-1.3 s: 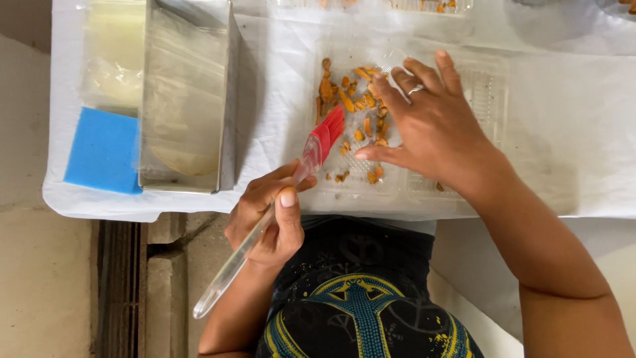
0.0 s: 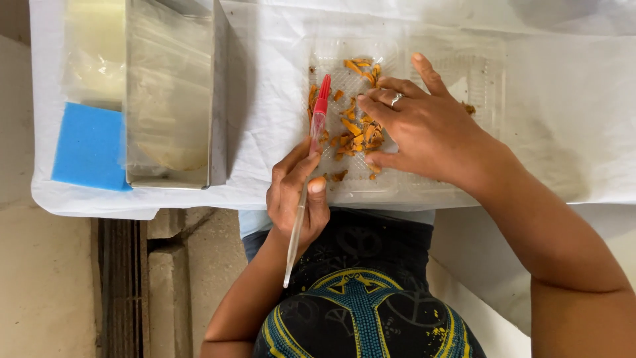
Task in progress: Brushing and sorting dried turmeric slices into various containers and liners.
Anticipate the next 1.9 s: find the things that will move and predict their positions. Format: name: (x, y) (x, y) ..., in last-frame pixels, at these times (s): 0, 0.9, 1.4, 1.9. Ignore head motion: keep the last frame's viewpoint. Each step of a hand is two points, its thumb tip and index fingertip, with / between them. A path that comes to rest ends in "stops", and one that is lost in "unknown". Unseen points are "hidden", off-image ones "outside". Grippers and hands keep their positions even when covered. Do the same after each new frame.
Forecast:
red silicone brush with clear handle: (307, 177) (304, 175) (302, 176) (291, 199)
left hand: (318, 183)/(315, 156) (313, 182)/(311, 156) (309, 178)/(309, 152) (294, 221)/(297, 189)
right hand: (371, 163)/(363, 100) (354, 136)/(349, 130) (355, 140)/(350, 129) (373, 120)/(365, 99)

